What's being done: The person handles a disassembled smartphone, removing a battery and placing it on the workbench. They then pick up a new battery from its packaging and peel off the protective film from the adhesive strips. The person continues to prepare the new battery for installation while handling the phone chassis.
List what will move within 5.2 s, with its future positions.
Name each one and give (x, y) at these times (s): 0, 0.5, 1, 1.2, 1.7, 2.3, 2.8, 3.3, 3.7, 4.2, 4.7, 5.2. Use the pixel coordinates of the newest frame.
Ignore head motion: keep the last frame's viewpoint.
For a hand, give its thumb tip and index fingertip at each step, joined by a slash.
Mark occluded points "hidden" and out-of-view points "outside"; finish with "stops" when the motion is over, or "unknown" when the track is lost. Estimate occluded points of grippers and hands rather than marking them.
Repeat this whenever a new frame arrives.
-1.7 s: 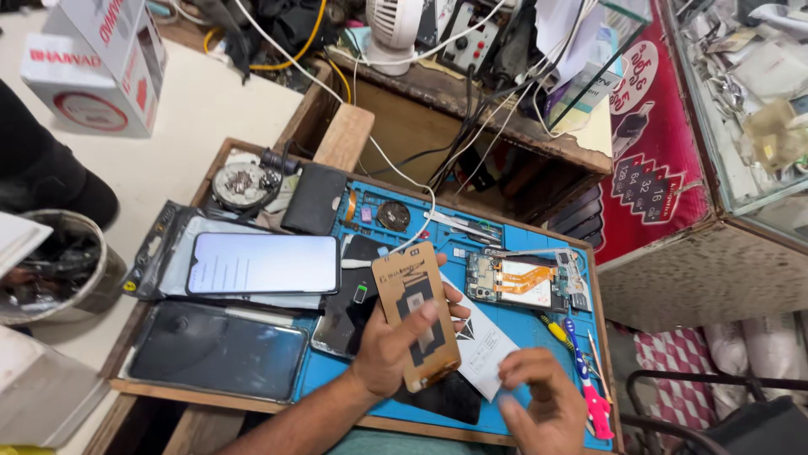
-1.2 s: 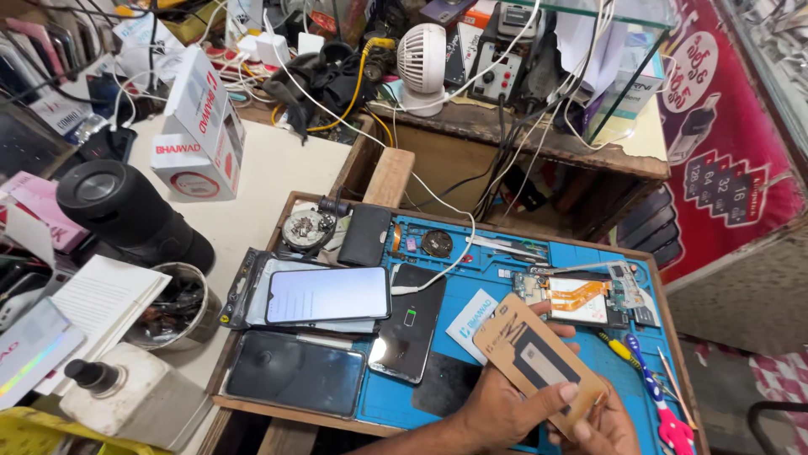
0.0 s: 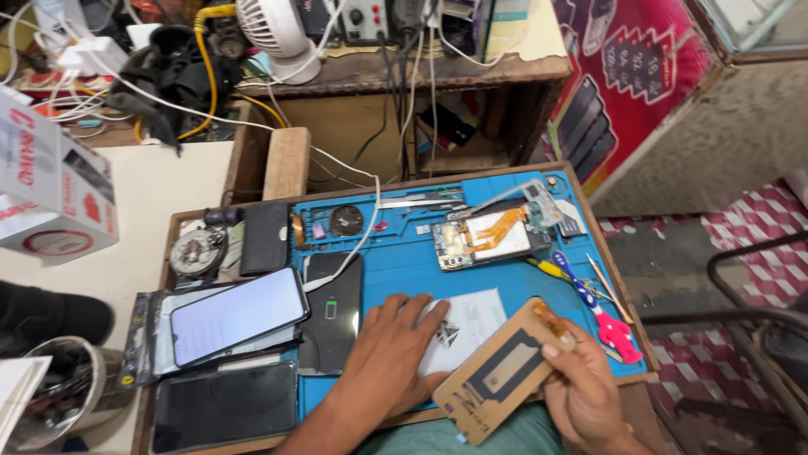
phone display panel with copper-brown back: (502, 369) (466, 381) (628, 376) (512, 409) (433, 416) (422, 418) (426, 413) (430, 412) (428, 408) (436, 399) (437, 402) (429, 409)
white packet with diamond logo: (452, 331) (430, 346) (429, 341) (424, 334) (433, 329) stops
left hand: (445, 379)/(443, 305) (435, 340)/(429, 286) (409, 347)/(402, 309) (442, 391)/(432, 310) (433, 386)/(441, 331) (418, 341)/(423, 341) (423, 340)/(429, 341) (418, 333)/(432, 338) (418, 333)/(431, 340) (433, 330)/(442, 331) (437, 335)/(445, 333) (429, 342)/(437, 344)
right hand: (550, 346)/(534, 318) (510, 334)/(489, 314) (659, 328)/(626, 311) (534, 357)/(521, 339) (448, 382)/(428, 365) (447, 410)/(429, 398) (600, 289)/(592, 271) (596, 285)/(587, 272) (590, 280)/(577, 266) (585, 276)/(584, 263) (599, 270)/(591, 264) (598, 278)/(592, 268)

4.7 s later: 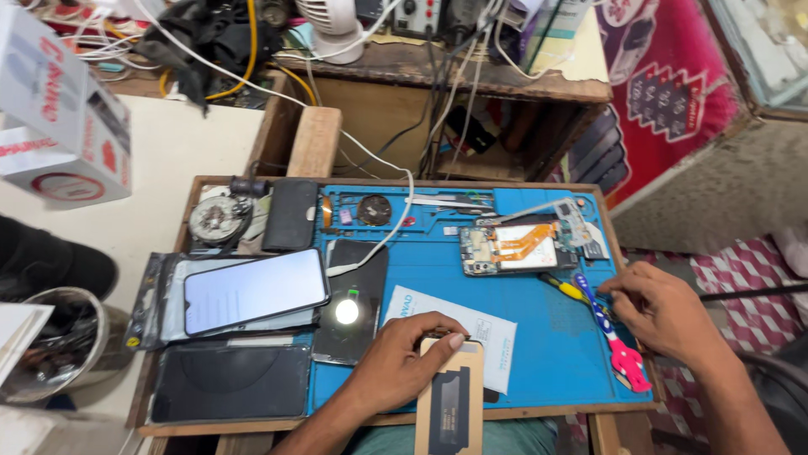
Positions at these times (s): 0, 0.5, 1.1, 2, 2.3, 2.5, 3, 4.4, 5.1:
phone display panel with copper-brown back: (449, 406) (438, 411) (438, 408) (451, 396) (447, 413) (449, 392) (450, 416) (450, 424) (453, 388)
small thin metal blade: hidden (604, 293) hidden hidden (538, 316) hidden hidden (618, 421) hidden
right hand: (616, 296)/(607, 289) (615, 304)/(611, 293) (607, 304)/(599, 295) (566, 321)/(561, 311) (547, 318)/(543, 296) (544, 318)/(544, 305) (652, 366)/(658, 355) (630, 429)/(632, 418) unknown

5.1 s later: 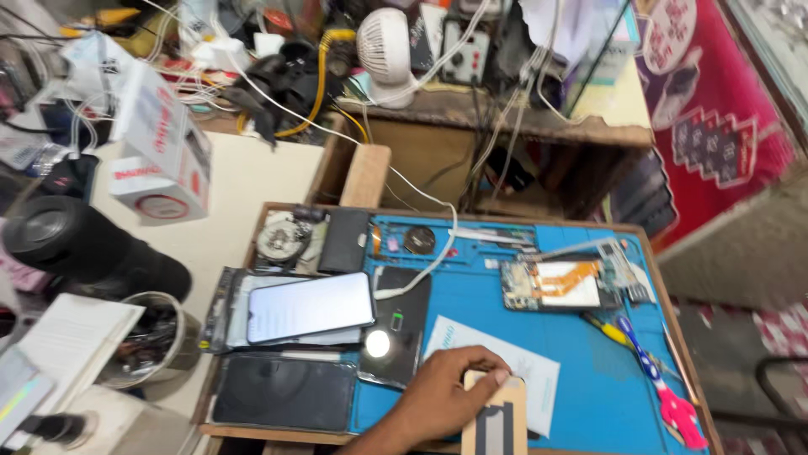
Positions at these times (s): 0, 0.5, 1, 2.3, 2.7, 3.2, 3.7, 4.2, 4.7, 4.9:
phone display panel with copper-brown back: (494, 426) (498, 416) (495, 418) (493, 449) stops

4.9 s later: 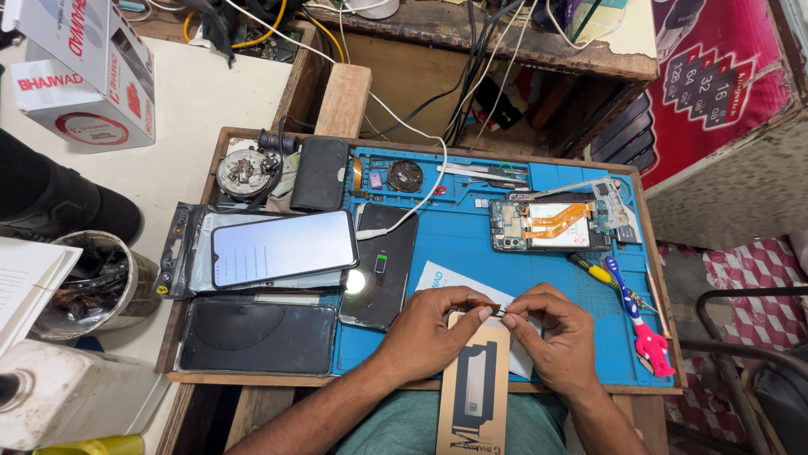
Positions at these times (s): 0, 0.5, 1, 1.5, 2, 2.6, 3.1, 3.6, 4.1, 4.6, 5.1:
phone display panel with copper-brown back: (475, 384) (475, 385) (474, 386) (475, 386) (471, 392) (479, 391) (478, 402) (483, 412) stops
small thin metal blade: (501, 312) (498, 314) (535, 320) (572, 327) (610, 333) stops
left hand: (485, 315)/(490, 311) (486, 315)/(491, 313) (481, 324)/(490, 314) (479, 327)/(489, 313) (479, 347)/(487, 310) (490, 346)/(499, 301) (485, 364)/(490, 333) (491, 380)/(500, 363) stops
right hand: (507, 319)/(508, 309) (499, 323)/(504, 312) (492, 326)/(503, 322) (542, 330)/(555, 325) (626, 334)/(633, 332) (512, 349)/(523, 316) (499, 378)/(509, 330) (505, 395)/(524, 347) (505, 394)/(526, 349) (511, 396)/(527, 350) (512, 391)/(525, 342)

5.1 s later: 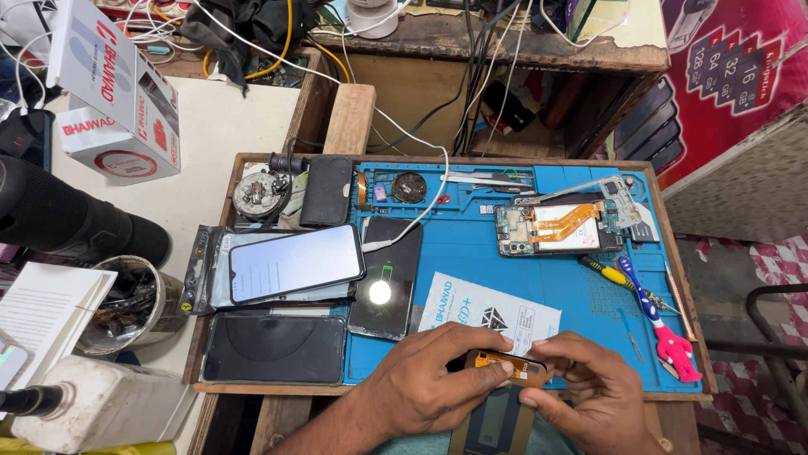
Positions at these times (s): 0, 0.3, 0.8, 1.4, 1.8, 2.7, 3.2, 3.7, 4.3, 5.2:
right hand: (529, 396)/(540, 346) (533, 379)/(535, 337) (537, 374)/(531, 342) (546, 373)/(531, 349) (549, 377)/(529, 349) (545, 377)/(530, 349) (542, 379)/(529, 350) (541, 380)/(529, 350) (541, 371)/(532, 343) (528, 364)/(524, 342)

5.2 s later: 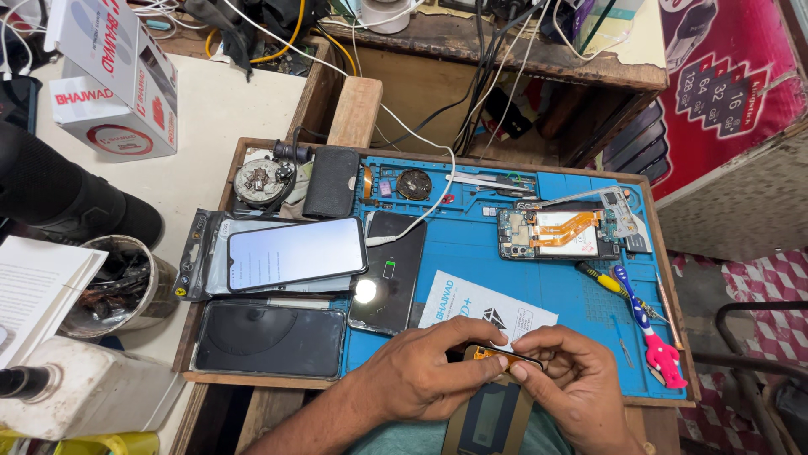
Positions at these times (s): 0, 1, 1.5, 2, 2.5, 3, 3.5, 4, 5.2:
phone display panel with copper-brown back: (489, 412) (490, 407) (491, 410) (485, 401) (490, 394) (488, 336) (495, 332) (501, 328) (486, 324)
left hand: (492, 384)/(498, 372) (490, 367)/(486, 348) (488, 351)/(482, 358) (475, 351)/(479, 347) (489, 371)/(486, 354) (467, 319)/(468, 300) (471, 316)/(467, 300) (476, 310)/(475, 301) (441, 283)/(445, 289)
right hand: (520, 368)/(517, 346) (524, 363)/(525, 339) (523, 364)/(523, 339) (533, 357)/(515, 330) (526, 345)/(522, 330) (510, 366)/(516, 304) (519, 361)/(527, 312) (522, 347)/(527, 299) (535, 336)/(538, 293)

